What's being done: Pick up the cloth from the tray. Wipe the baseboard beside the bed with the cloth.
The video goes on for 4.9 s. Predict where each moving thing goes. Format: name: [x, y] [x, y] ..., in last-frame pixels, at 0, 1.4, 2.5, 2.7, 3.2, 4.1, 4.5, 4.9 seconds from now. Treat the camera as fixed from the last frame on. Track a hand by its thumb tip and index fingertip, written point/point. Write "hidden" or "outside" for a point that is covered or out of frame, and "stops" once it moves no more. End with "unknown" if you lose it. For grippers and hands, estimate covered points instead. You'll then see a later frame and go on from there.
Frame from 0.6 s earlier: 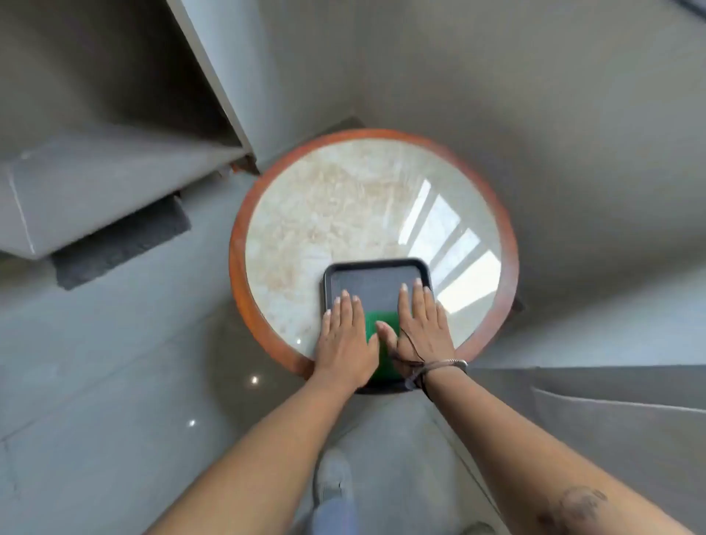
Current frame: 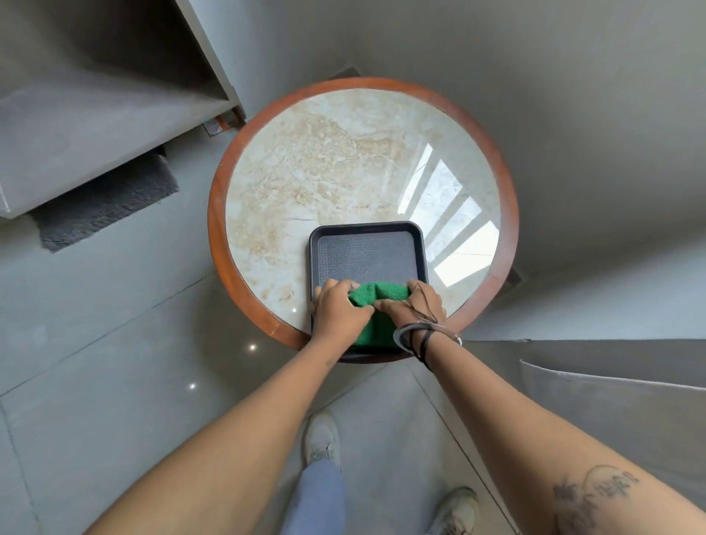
green folded cloth: [377, 309] [460, 419] [479, 418] [481, 421] [516, 472] [512, 464] [518, 469] [482, 413]
left hand: [369, 304]/[356, 289] [465, 419]/[465, 414] [465, 402]/[480, 394] [473, 417]/[475, 393] [495, 448]/[511, 439] [496, 447]/[513, 441] [511, 438]/[522, 440] [469, 401]/[483, 396]
right hand: [373, 301]/[397, 304] [514, 437]/[504, 407] [511, 441]/[501, 412] [512, 438]/[502, 410] [506, 437]/[502, 409] [517, 440]/[506, 415] [525, 437]/[510, 416] [518, 432]/[503, 412]

